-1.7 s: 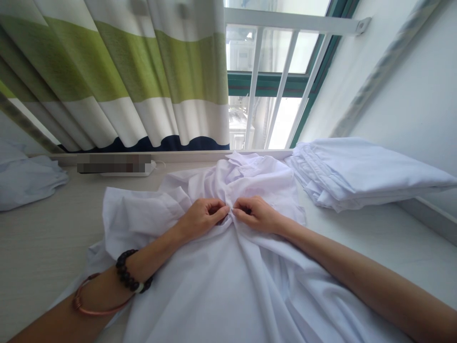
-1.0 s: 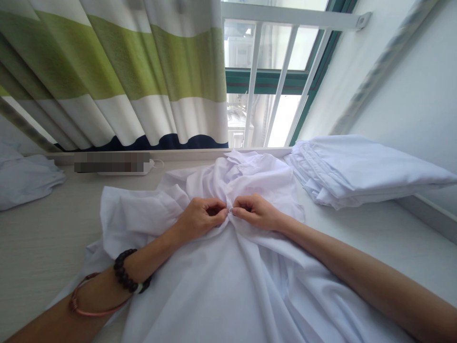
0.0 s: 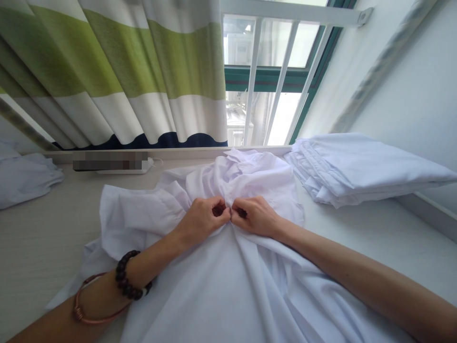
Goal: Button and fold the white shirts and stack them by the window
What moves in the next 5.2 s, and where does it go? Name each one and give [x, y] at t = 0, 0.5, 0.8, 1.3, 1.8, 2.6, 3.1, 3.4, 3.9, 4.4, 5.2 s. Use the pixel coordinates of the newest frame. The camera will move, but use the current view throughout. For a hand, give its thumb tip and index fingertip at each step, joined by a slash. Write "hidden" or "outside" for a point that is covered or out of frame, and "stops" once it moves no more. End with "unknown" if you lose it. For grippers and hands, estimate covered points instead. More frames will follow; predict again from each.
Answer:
left hand: [230, 210]/[226, 216] [228, 210]/[223, 216] [230, 207]/[222, 211] [231, 207]/[224, 209] [191, 174]/[187, 175] [121, 182]/[112, 167] [138, 169]/[134, 159] [209, 184]/[208, 183] [226, 209]/[224, 218] [226, 209]/[217, 220] [225, 215]/[220, 222]
right hand: [234, 213]/[240, 219] [233, 211]/[238, 217] [234, 207]/[238, 213] [235, 206]/[249, 213] [233, 210]/[240, 218] [233, 212]/[237, 219] [234, 209]/[238, 217] [234, 206]/[240, 213] [232, 210]/[237, 218] [230, 209]/[235, 217] [235, 212]/[244, 219]

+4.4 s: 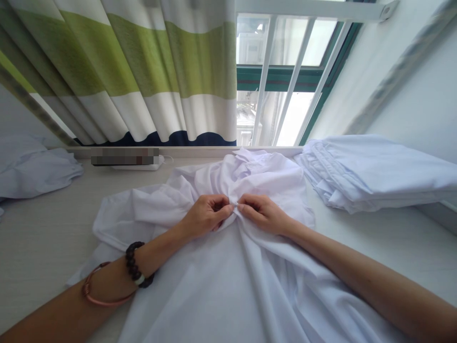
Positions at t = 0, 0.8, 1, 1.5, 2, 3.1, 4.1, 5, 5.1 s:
right hand: [240, 208]/[244, 216] [244, 211]/[253, 219] [242, 211]/[249, 219] [238, 209]/[247, 218] [242, 212]/[249, 220] [243, 212]/[254, 218] [240, 212]/[251, 220] [241, 212]/[246, 218] [240, 212]/[244, 218]

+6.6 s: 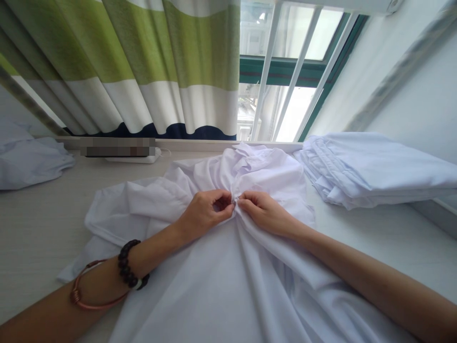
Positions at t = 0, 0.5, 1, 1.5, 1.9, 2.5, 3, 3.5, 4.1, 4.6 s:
left hand: [234, 207]/[234, 207] [234, 209]/[234, 210] [233, 207]/[233, 208] [231, 207]/[232, 208] [236, 204]/[234, 200] [237, 202]/[237, 202] [235, 208]/[231, 210] [240, 200]/[231, 204] [217, 227]/[220, 211] [170, 231]/[162, 220]
right hand: [240, 201]/[244, 212] [242, 205]/[251, 214] [239, 206]/[246, 214] [238, 207]/[246, 218] [240, 198]/[252, 209] [242, 199]/[252, 210] [240, 203]/[250, 214] [244, 205]/[254, 211] [278, 241]/[290, 227] [307, 211]/[300, 211]

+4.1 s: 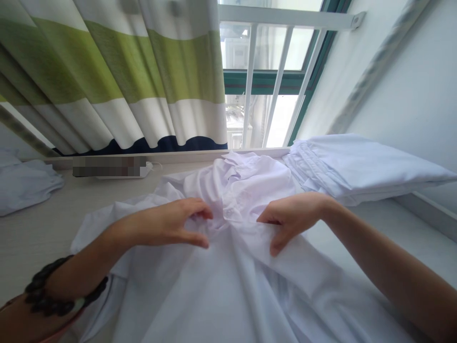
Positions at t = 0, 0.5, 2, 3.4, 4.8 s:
left hand: [208, 239]/[211, 223] [159, 248]/[151, 238] [195, 274]/[198, 270] [233, 246]/[229, 242] [230, 243]/[233, 244]
right hand: [267, 248]/[278, 233] [289, 218]/[286, 217] [263, 275]/[277, 276] [239, 249]/[243, 239] [236, 249]/[241, 250]

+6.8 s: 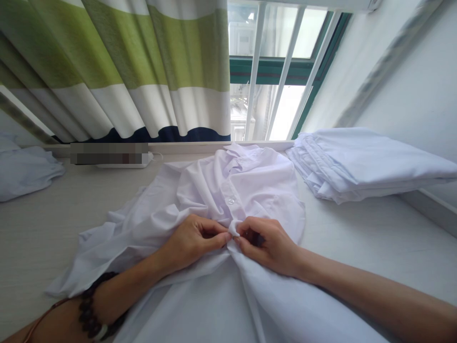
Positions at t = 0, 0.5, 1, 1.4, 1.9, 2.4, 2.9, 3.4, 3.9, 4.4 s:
white button-up shirt: [228, 245] [227, 245] [227, 246] [227, 245] [228, 245] [227, 243] [227, 241] [229, 234] [231, 241] [224, 240]
left hand: [231, 238]/[233, 242] [232, 240]/[236, 240] [230, 240]/[231, 246] [231, 240]/[237, 244] [232, 240]/[237, 240] [230, 233]/[223, 226] [230, 226]/[225, 219] [176, 236]/[158, 232] [218, 243]/[218, 252] [220, 224]/[218, 229]
right hand: [238, 243]/[240, 244] [238, 246]/[241, 246] [238, 248]/[240, 247] [236, 245]/[243, 245] [240, 244]/[240, 246] [236, 238]/[242, 246] [237, 230]/[243, 236] [271, 183]/[267, 194] [274, 247]/[294, 265] [250, 245]/[232, 233]

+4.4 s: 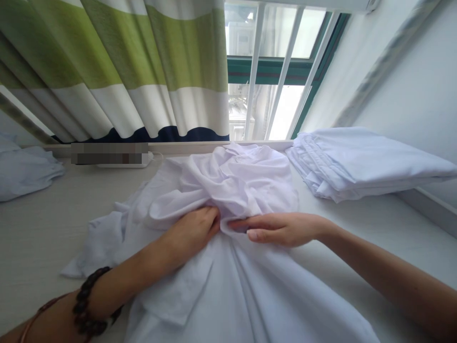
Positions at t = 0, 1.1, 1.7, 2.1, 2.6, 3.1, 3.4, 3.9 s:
left hand: [221, 222]/[218, 228] [233, 240]/[222, 228] [231, 237]/[224, 226] [228, 229]/[224, 215] [235, 231]/[234, 227] [236, 236]/[232, 233] [235, 231]/[232, 229] [232, 230]/[225, 227]
right hand: [250, 242]/[232, 232] [243, 246]/[244, 250] [251, 260]/[248, 246] [256, 261]/[236, 246] [241, 227]/[246, 227] [237, 232]/[243, 232] [237, 235]/[242, 232] [237, 228]/[242, 245]

